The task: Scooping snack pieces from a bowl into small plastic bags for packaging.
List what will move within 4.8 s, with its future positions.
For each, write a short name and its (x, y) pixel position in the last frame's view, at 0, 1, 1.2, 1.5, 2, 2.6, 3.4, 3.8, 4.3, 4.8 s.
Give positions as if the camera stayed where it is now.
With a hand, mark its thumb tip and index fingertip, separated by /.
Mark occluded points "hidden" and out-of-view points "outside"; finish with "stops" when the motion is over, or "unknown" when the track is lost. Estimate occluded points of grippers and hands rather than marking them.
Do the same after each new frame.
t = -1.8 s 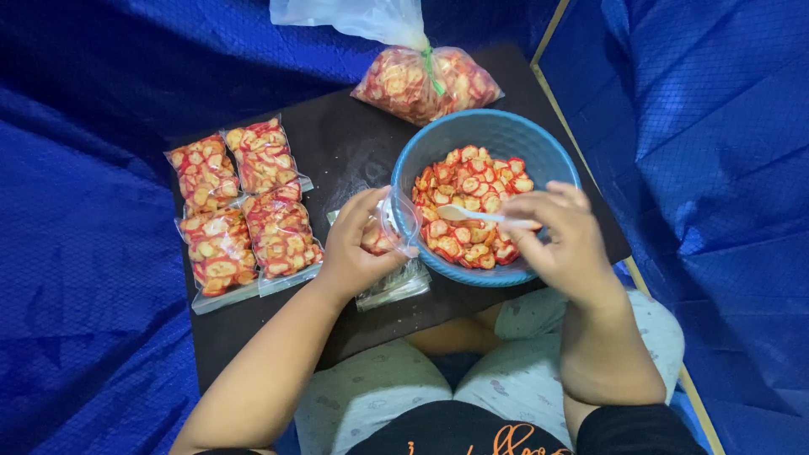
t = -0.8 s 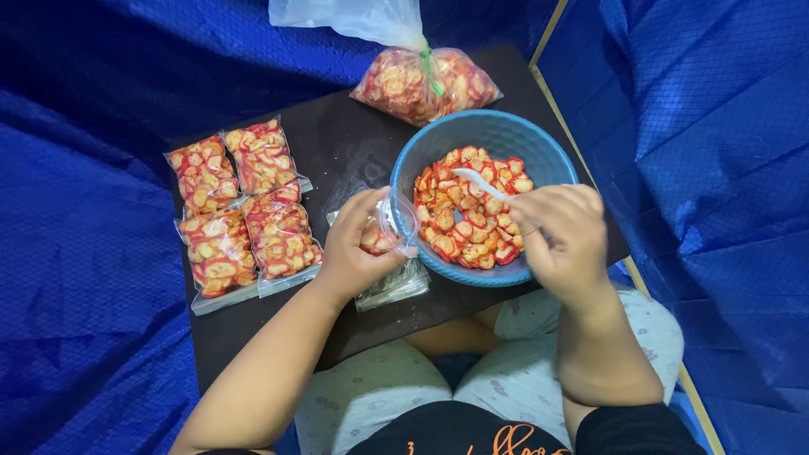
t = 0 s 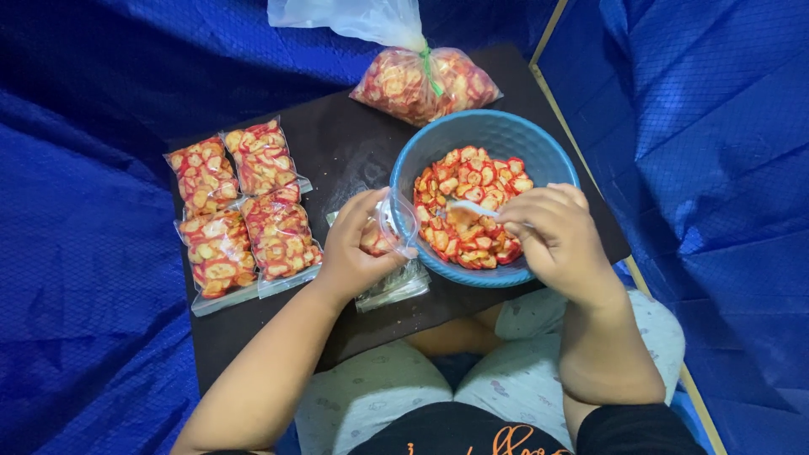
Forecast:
white plastic spoon: (485, 212) (475, 216) (479, 206) (471, 199) (478, 209) (492, 174) (499, 202) (476, 198) (483, 207) (484, 204)
right hand: (504, 222)/(496, 223) (498, 225)/(493, 218) (511, 217)/(507, 210) (515, 227)/(509, 219) (495, 215)/(493, 214) (531, 168)/(521, 162) (544, 194)/(537, 195) (525, 215)/(517, 211) (508, 215)/(508, 211) (524, 204)/(515, 203)

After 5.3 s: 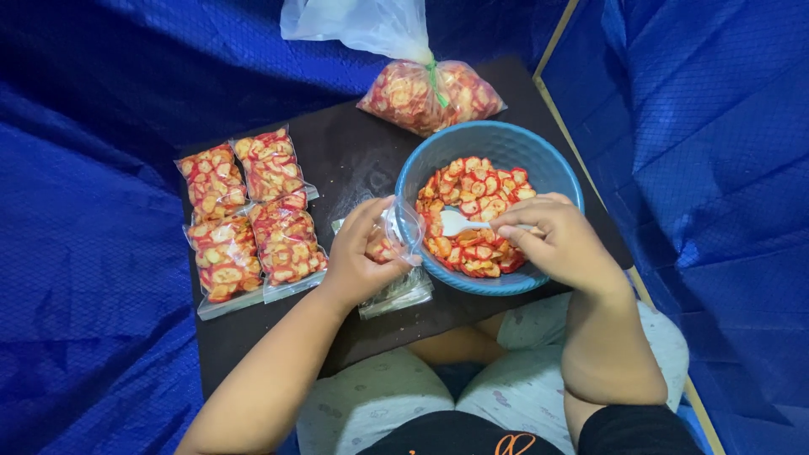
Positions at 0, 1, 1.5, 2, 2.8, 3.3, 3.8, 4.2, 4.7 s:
white plastic spoon: (479, 225) (487, 201) (483, 217) (486, 215) (476, 204) (479, 192) (472, 225) (486, 208) (475, 222)
right hand: (504, 230)/(496, 228) (531, 218)/(522, 213) (506, 231)/(505, 228) (520, 220)/(513, 218) (521, 228)/(513, 222) (523, 215)/(511, 214) (501, 233)/(495, 226) (505, 213)/(502, 211) (506, 220)/(496, 219)

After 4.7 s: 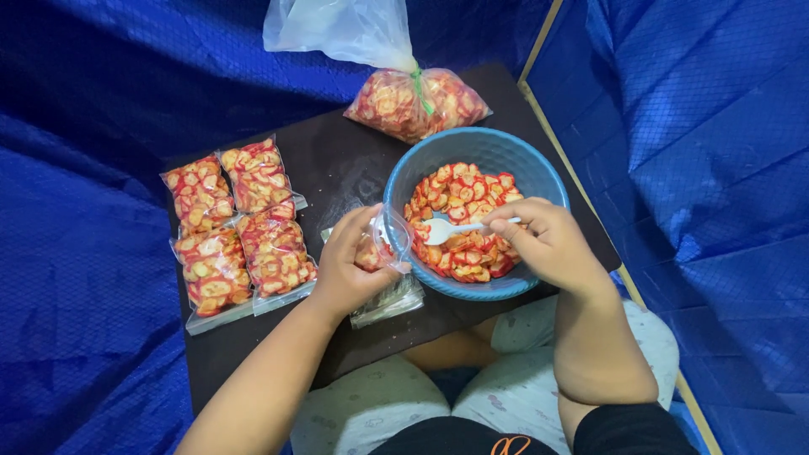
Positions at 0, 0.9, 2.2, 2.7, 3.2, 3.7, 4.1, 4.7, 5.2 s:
white plastic spoon: (465, 227) (464, 230) (469, 219) (464, 221) (469, 209) (463, 221) (472, 214) (456, 228) (468, 220)
right hand: (496, 225)/(486, 224) (494, 230)/(486, 231) (487, 229)/(486, 225) (501, 224)/(488, 220) (500, 219)/(493, 216) (502, 223)/(490, 220) (510, 216)/(498, 216) (490, 234)/(480, 234) (503, 224)/(494, 225)

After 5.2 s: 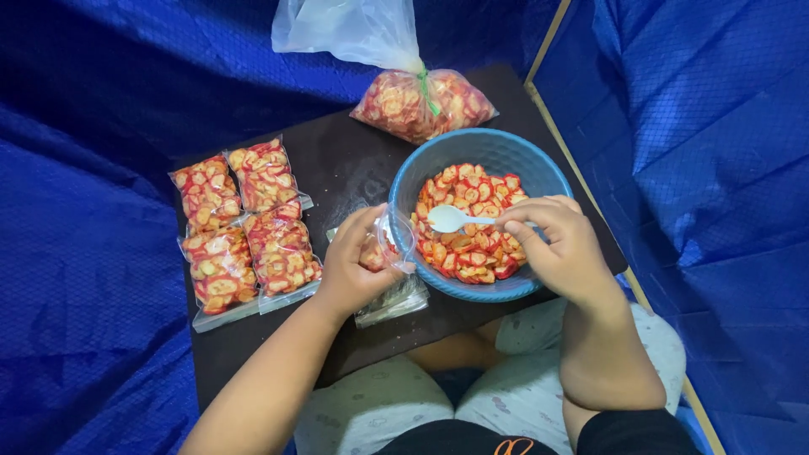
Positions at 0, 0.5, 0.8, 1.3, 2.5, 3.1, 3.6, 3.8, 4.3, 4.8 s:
white plastic spoon: (473, 220) (469, 226) (479, 204) (482, 217) (475, 206) (452, 216) (470, 210) (473, 202) (470, 197) (451, 220)
right hand: (508, 225)/(499, 226) (511, 226)/(499, 227) (529, 221)/(516, 216) (506, 230)/(502, 227) (505, 222)/(498, 221) (483, 227)/(470, 224) (513, 218)/(497, 216) (524, 217)/(506, 212) (522, 220)/(501, 216) (496, 235)/(474, 236)

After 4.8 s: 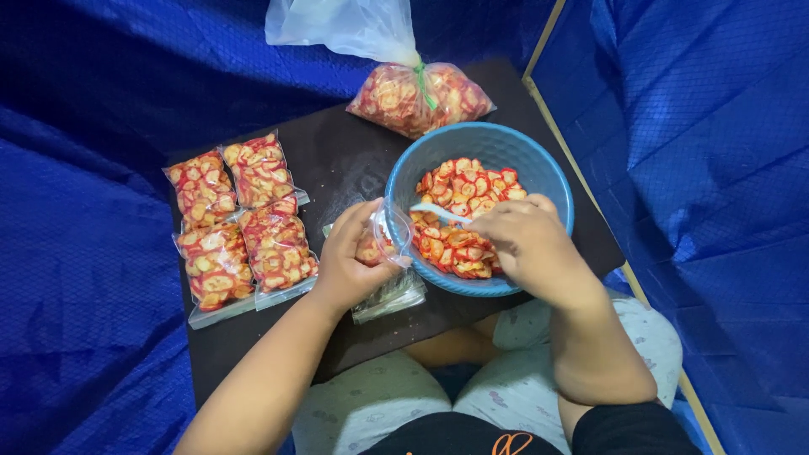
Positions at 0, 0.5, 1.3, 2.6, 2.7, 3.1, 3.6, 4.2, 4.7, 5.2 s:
white plastic spoon: (449, 216) (463, 211) (488, 226) (457, 210) (455, 208) (468, 248) (486, 243) stops
small clear zip bag of snacks: (379, 241) (379, 241) (379, 241) (379, 243) (379, 243) (370, 235) (383, 258) (447, 280) (450, 283) (445, 294)
left hand: (410, 266)/(382, 201) (409, 265)/(382, 203) (408, 265)/(381, 202) (408, 267)/(378, 204) (408, 266)/(378, 205) (399, 255)/(362, 197) (430, 270)/(345, 216) (468, 331)/(450, 301) (462, 332)/(444, 298) (455, 328)/(438, 312)
right hand: (494, 231)/(473, 232) (519, 233)/(491, 224) (553, 230)/(526, 234) (517, 222)/(492, 219) (510, 224)/(490, 222) (501, 279)/(486, 268) (445, 334)/(455, 270) (468, 291)/(460, 257) (455, 329)/(458, 307) (453, 334)/(455, 317)

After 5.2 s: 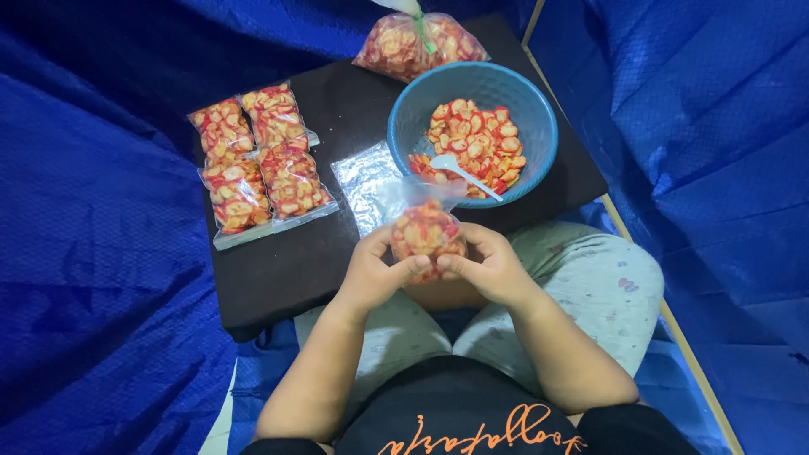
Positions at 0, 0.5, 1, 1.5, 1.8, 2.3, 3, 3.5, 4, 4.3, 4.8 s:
small clear zip bag of snacks: (426, 233) (426, 236) (425, 233) (425, 236) (427, 236) (422, 240) (422, 246) (419, 247) (407, 251) (383, 211) (365, 194)
left hand: (434, 265)/(419, 252) (430, 261)/(419, 241) (433, 262)/(420, 247) (434, 262)/(423, 232) (425, 252)/(420, 228) (419, 250)/(416, 244) (420, 260)/(412, 227) (421, 262)/(413, 226) (397, 254)/(409, 233) (350, 217)/(366, 186) (347, 215)/(342, 169)
right hand: (432, 269)/(435, 254) (431, 256)/(434, 256) (425, 262)/(427, 233) (435, 250)/(438, 251) (436, 251)/(437, 249) (427, 260)/(422, 240) (430, 257)/(422, 235) (434, 249)/(444, 209) (421, 210)/(430, 209) (422, 180)/(445, 192) (414, 192)/(427, 194)

